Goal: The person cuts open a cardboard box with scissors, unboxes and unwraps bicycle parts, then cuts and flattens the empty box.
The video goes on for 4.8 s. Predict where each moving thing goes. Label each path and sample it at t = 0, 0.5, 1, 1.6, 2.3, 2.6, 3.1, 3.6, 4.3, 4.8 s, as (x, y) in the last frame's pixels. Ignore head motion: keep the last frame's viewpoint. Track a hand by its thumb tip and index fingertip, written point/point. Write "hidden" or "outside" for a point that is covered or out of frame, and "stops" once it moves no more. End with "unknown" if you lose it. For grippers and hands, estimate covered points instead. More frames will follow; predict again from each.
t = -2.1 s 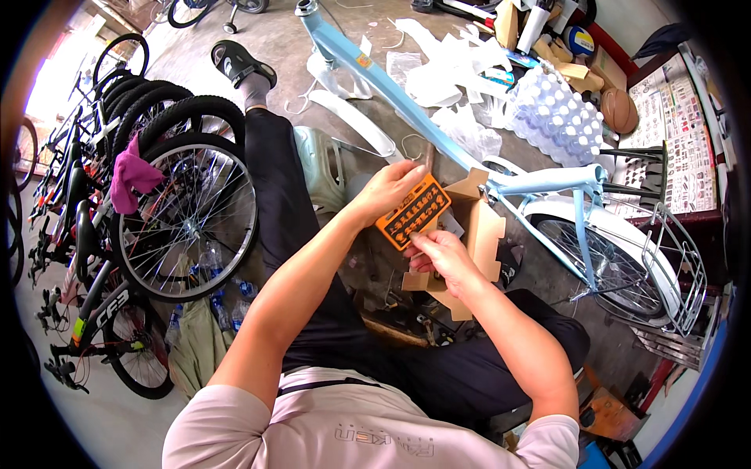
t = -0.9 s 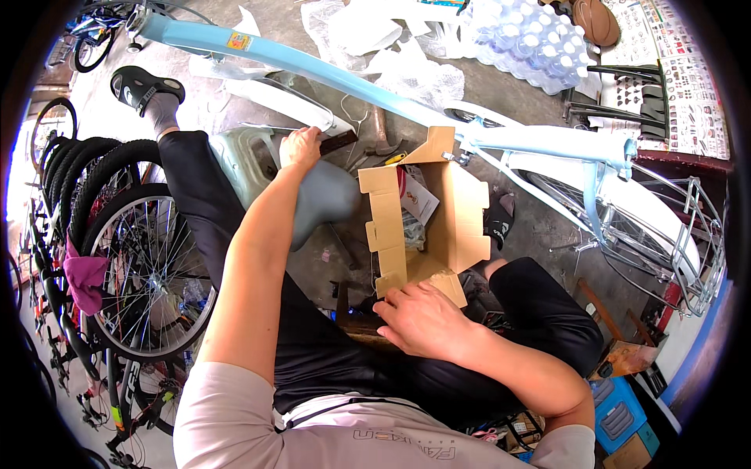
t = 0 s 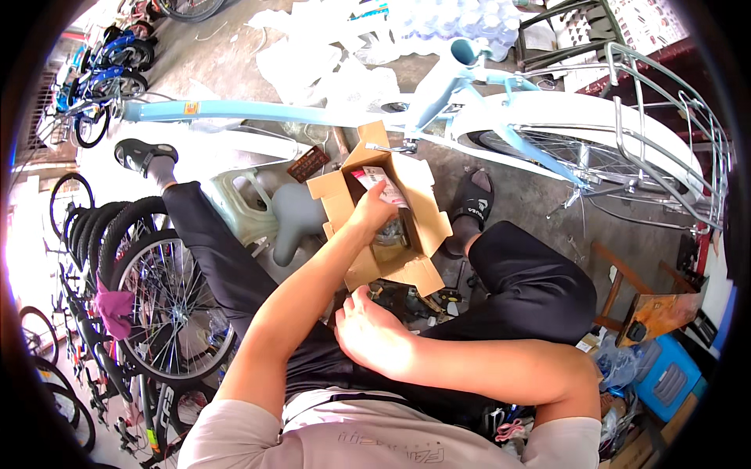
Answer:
white and pink leaflet: (380, 185) (282, 227) (302, 271) stops
bulky clear bag of bicycle parts: (390, 233) (390, 233) (390, 233) (384, 233) (329, 203) (275, 267) (326, 268) hidden hidden hidden
left hand: (391, 210)/(382, 185) (279, 240)/(273, 218) (291, 268)/(301, 257) (384, 224)/(381, 199) (327, 235)/(310, 177) (275, 290)/(270, 232) (321, 276)/(312, 252) (378, 202)/(376, 191) (369, 188)/(366, 183) (342, 242)/(335, 231)
right hand: (351, 334)/(354, 318) (349, 329)/(356, 319) (345, 330)/(349, 317) (354, 350)/(346, 329) (345, 339)/(350, 324) (351, 344)/(350, 326) (348, 337)/(350, 321) (352, 350)/(348, 333) (352, 338)/(345, 320) (331, 268)/(342, 252)

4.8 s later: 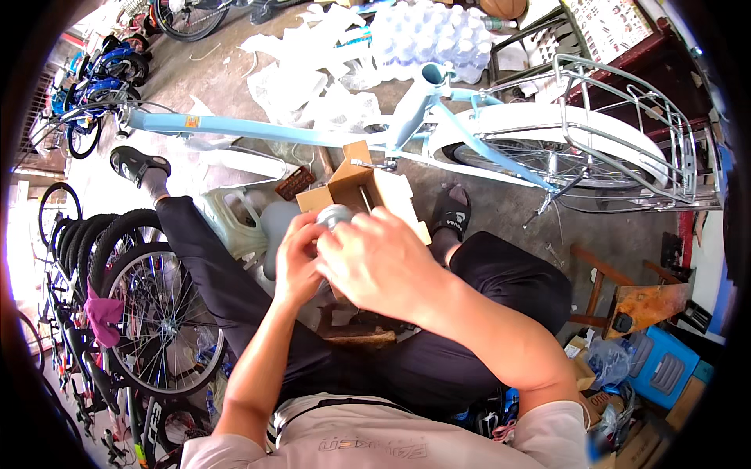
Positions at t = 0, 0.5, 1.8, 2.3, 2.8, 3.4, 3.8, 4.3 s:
silver bicycle bell: (334, 218) (270, 217) (278, 216) (277, 223) (283, 223) (291, 218) stops
left hand: (336, 247)/(330, 237) (279, 247)/(276, 245) (283, 237)/(290, 238) (287, 241)/(280, 239) (293, 241)/(285, 241) (301, 236)/(297, 240) stops
right hand: (328, 262)/(338, 248) (294, 248)/(286, 232) (290, 240)/(304, 225) (277, 267)/(296, 228) (281, 266)/(297, 231) (289, 249)/(313, 236) (284, 260)/(310, 235) (288, 257)/(311, 236)

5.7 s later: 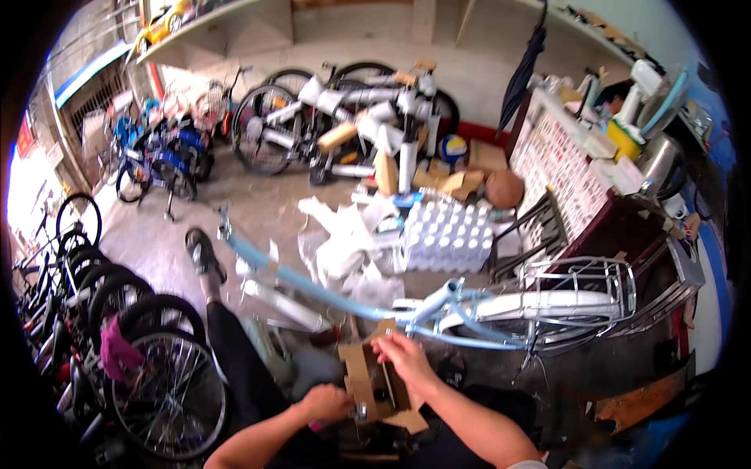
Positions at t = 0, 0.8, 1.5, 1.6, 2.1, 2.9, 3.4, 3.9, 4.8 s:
silver bicycle bell: (360, 410) outside hidden hidden hidden hidden hidden hidden hidden
left hand: (350, 409)/(344, 407) outside/(435, 12) (450, 39)/(441, 48) (450, 45)/(442, 53) (436, 235)/(437, 228) (368, 397)/(347, 369) (374, 404)/(347, 376) (379, 403)/(351, 376) (362, 399)/(347, 377)
right hand: (380, 341)/(373, 346) (398, 323)/(389, 327) (378, 336)/(371, 339) (377, 337)/(371, 341) (457, 307)/(452, 315) (386, 363)/(392, 364) (379, 387)/(383, 386) (381, 383)/(385, 381) (404, 384)/(404, 378)

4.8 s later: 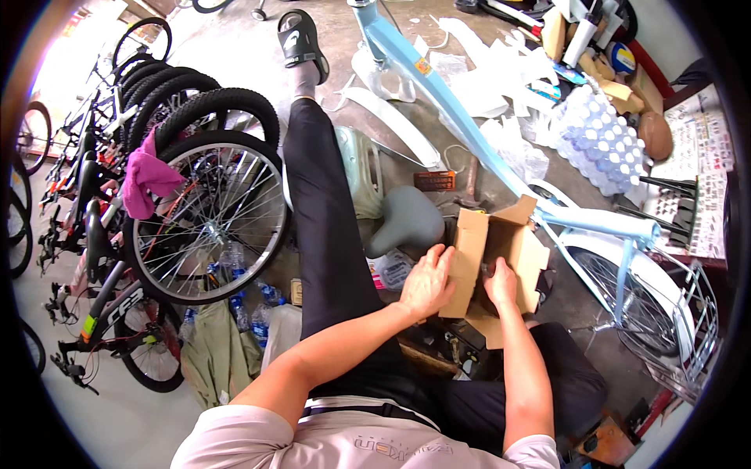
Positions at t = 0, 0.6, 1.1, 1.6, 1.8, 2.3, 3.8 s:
small clear zip bag of screws: hidden (518, 273) (492, 290) (475, 270) (476, 269) (463, 264) (465, 273)
left hand: (451, 281)/(448, 248) (462, 282)/(467, 272) (466, 262)/(481, 268) (449, 260)/(457, 261) (446, 257)/(459, 258) (436, 271)/(441, 260) (443, 267)/(448, 263)
right hand: (490, 275)/(494, 268) (534, 268)/(534, 260) (501, 269)/(491, 248) (494, 260)/(490, 255) (488, 262)/(488, 265) (464, 252)/(468, 251) (462, 257)/(473, 263)

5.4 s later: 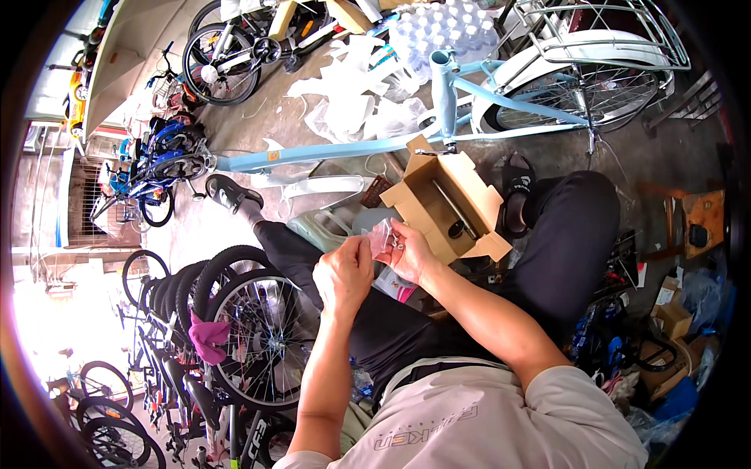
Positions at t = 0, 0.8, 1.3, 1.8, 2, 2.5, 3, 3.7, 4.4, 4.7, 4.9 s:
small clear zip bag of screws: (380, 239) (360, 246) (382, 229) (398, 234) (398, 236) (404, 223) (404, 206) (415, 205) stops
left hand: (364, 241)/(361, 241) (336, 246)/(349, 254) (394, 247)/(378, 245) (393, 242)/(390, 245) (388, 244)/(385, 245) (396, 231)/(391, 235) (397, 217)/(394, 216) (408, 215)/(406, 215) stops
right hand: (394, 219)/(378, 227) (389, 222)/(386, 238) (393, 229)/(394, 233) (402, 234)/(405, 238) (407, 237)/(416, 237) (438, 162)/(431, 159) (430, 188)/(417, 183) (422, 183)/(419, 191) (426, 157)/(428, 173) (441, 172)/(450, 193) (429, 182)/(420, 199)

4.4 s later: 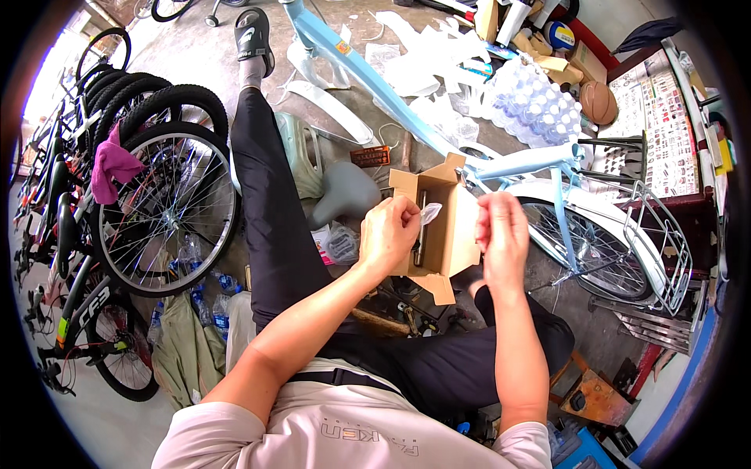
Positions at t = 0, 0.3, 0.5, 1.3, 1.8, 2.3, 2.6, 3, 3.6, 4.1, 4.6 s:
small clear zip bag of screws: (428, 213) (429, 214) (429, 215) (432, 218) (427, 216) (432, 217) (431, 219) (426, 215) (432, 218) (433, 220) (435, 228)
right hand: (496, 196)/(480, 207) (483, 213)/(476, 235) (471, 212)/(452, 218) (448, 223)/(442, 205) (512, 205)/(499, 198) (451, 220)/(448, 215) (437, 219)/(437, 216) (494, 224)/(492, 191) (451, 213)/(449, 218) (452, 212)/(442, 209) (445, 226)/(449, 220)

